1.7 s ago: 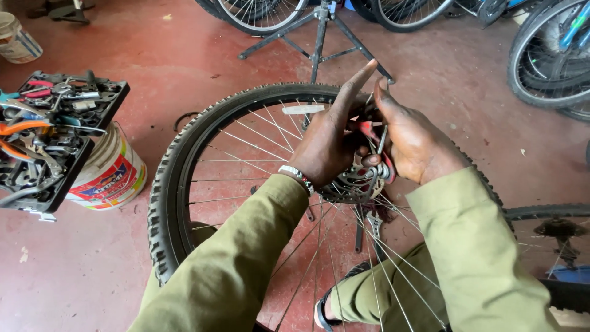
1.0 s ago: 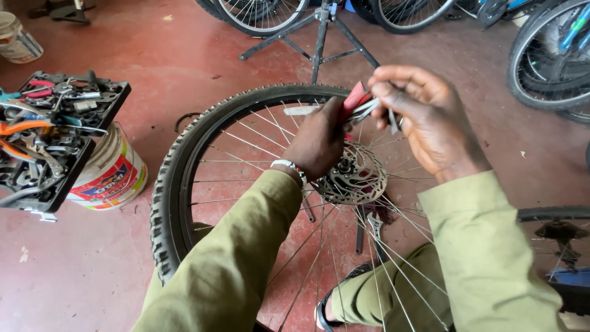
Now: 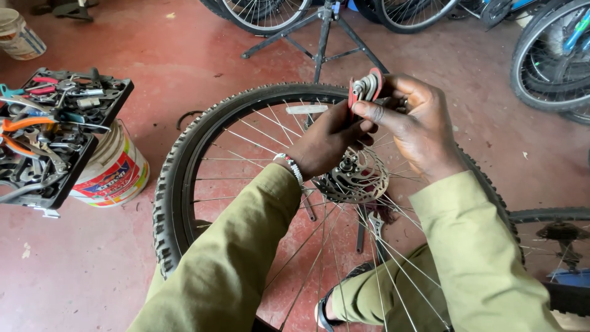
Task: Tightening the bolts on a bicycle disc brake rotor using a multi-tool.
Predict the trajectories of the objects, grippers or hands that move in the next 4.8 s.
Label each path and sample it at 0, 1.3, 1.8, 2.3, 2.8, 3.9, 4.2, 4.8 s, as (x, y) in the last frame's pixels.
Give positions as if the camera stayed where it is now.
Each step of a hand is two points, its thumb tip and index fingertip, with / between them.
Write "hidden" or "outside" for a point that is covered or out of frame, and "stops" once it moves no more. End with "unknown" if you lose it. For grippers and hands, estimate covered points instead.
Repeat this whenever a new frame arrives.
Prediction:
red folding multi-tool: (364, 94) (369, 96) (367, 104) (374, 97) (362, 103) (370, 108) (364, 103) (364, 111)
left hand: (371, 123)/(371, 122) (377, 122)/(375, 123) (390, 140)/(376, 101) (367, 127)/(359, 120) (367, 122)/(371, 120) (347, 134)/(368, 117) (377, 131)/(373, 104) (373, 147)/(369, 136)
right hand: (351, 103)/(360, 84) (356, 103)/(363, 90) (353, 104)/(372, 92) (352, 98)/(383, 101) (382, 100)/(379, 87) (358, 91)/(380, 86) (341, 97)/(357, 70) (351, 124)/(348, 99)

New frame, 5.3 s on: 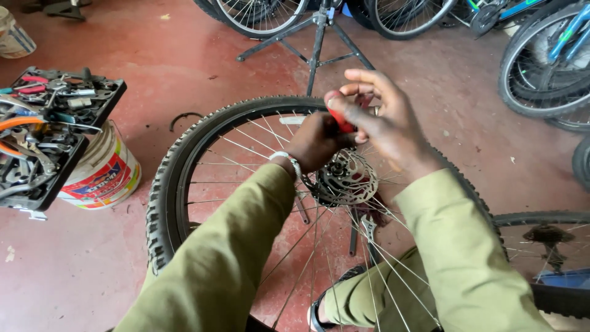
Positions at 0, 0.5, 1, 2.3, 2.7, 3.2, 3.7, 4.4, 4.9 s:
red folding multi-tool: (343, 113) (354, 114) (357, 113) (367, 109) (362, 116) (362, 106) (353, 106) stops
left hand: (362, 141)/(356, 139) (367, 137)/(357, 118) (352, 125)/(359, 119) (361, 140)/(343, 133) (354, 135)/(361, 127) (369, 139)/(355, 136) (357, 138)/(362, 136) (372, 134)/(368, 139) (362, 145)/(368, 150)
right hand: (332, 98)/(350, 75) (353, 85)/(386, 74) (369, 97)/(389, 74) (358, 110)/(356, 87) (372, 123)/(360, 91) (352, 93)/(373, 98) (369, 135)/(362, 134) (365, 117)/(368, 115) (352, 120)/(353, 87)

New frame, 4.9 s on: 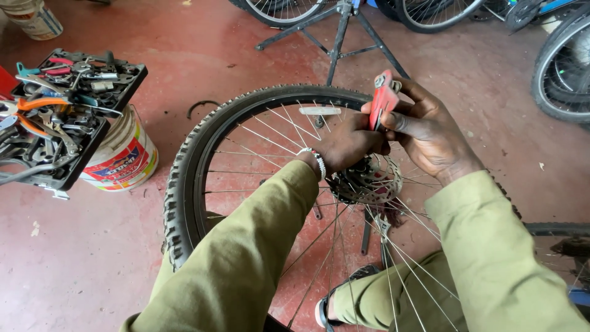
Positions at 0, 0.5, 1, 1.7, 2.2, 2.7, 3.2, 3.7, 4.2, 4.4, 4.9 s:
red folding multi-tool: (383, 101) (390, 101) (392, 108) (408, 102) (398, 109) (398, 111) (401, 105) (383, 112) (387, 105) (396, 106) (413, 104)
left hand: (385, 143)/(391, 148) (384, 140)/(374, 128) (377, 133)/(385, 132) (388, 146)/(380, 132) (387, 140)/(387, 136) (400, 141)/(382, 117) (392, 132)/(395, 126) (382, 138)/(380, 115) (367, 128)/(366, 115) (381, 132)/(378, 120) (374, 142)/(396, 123)
right hand: (378, 116)/(382, 79) (373, 93)/(395, 93) (391, 127)/(381, 90) (392, 96)/(408, 80) (386, 105)/(392, 79) (395, 84)/(401, 88) (388, 100)/(398, 83) (386, 84)/(410, 101) (366, 109)/(401, 80) (381, 104)/(390, 93) (411, 94)/(418, 91)

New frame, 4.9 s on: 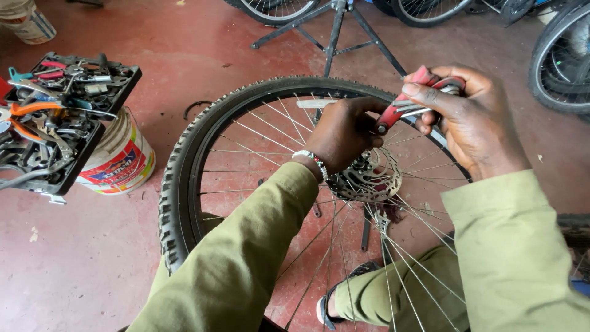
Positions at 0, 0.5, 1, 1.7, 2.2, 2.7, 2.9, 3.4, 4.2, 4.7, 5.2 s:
red folding multi-tool: (408, 100) (407, 104) (398, 106) (400, 105) (397, 105) (400, 94) (397, 98) (394, 99) (389, 97) (386, 101) (398, 90)
left hand: (370, 139)/(392, 120) (385, 151)/(385, 128) (380, 149)/(372, 127) (381, 149)/(377, 127) (374, 148)/(373, 126) (378, 137)/(382, 107) (384, 125)/(390, 116) (397, 124)/(399, 102) (388, 128)/(391, 121) (391, 144)/(381, 140) (392, 145)/(393, 131)
right hand: (406, 89)/(413, 86) (397, 98)/(404, 86) (398, 97)/(397, 84) (401, 95)/(401, 82) (400, 95)/(399, 84) (392, 88)/(406, 82) (366, 99)/(371, 75) (377, 149)/(383, 146) (383, 120)/(389, 100) (367, 114)/(392, 91) (370, 91)/(409, 87)

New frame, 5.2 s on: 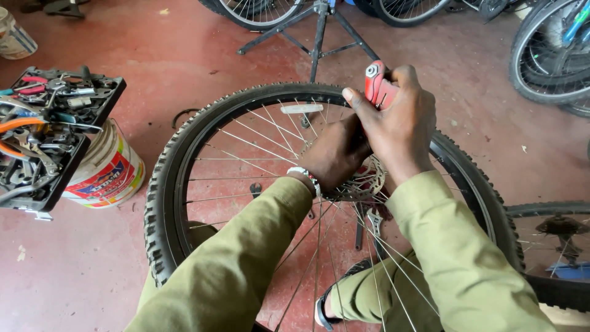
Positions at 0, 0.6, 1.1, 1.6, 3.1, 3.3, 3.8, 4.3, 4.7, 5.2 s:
red folding multi-tool: (376, 89) (380, 100) (373, 92) (368, 108) (378, 100) (382, 110) (375, 107) (382, 104) (372, 104) (370, 104)
left hand: (373, 143)/(374, 129) (369, 131)/(379, 129) (374, 118)/(371, 123) (351, 137)/(370, 129) (381, 128)/(375, 128) (381, 128)/(378, 127) (364, 142)/(372, 116) (365, 141)/(370, 118) (374, 128)/(381, 125) (368, 123)/(373, 123)
right hand: (349, 92)/(386, 86) (365, 107)/(382, 81) (363, 96)/(363, 63) (348, 100)/(365, 85) (375, 114)/(372, 78) (396, 130)/(375, 81) (368, 105)/(371, 94) (379, 103)/(388, 96) (378, 109)/(362, 78) (361, 82)/(383, 82)

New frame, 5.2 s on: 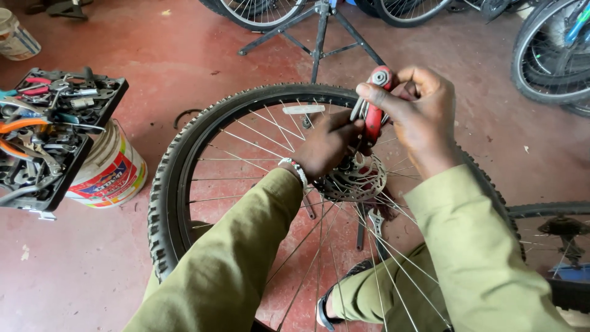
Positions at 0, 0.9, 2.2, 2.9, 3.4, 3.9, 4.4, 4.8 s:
left hand: (371, 124)/(375, 124) (381, 123)/(367, 130) (359, 96)/(393, 125) (366, 139)/(358, 129) (372, 132)/(374, 131) (376, 143)/(364, 121) (376, 139)/(381, 131) (385, 150)/(366, 123)
right hand: (364, 83)/(386, 83) (369, 67)/(374, 72) (378, 109)/(361, 78) (365, 92)/(390, 90) (373, 104)/(375, 92) (363, 83)/(400, 89) (381, 113)/(381, 90) (369, 91)/(400, 83)

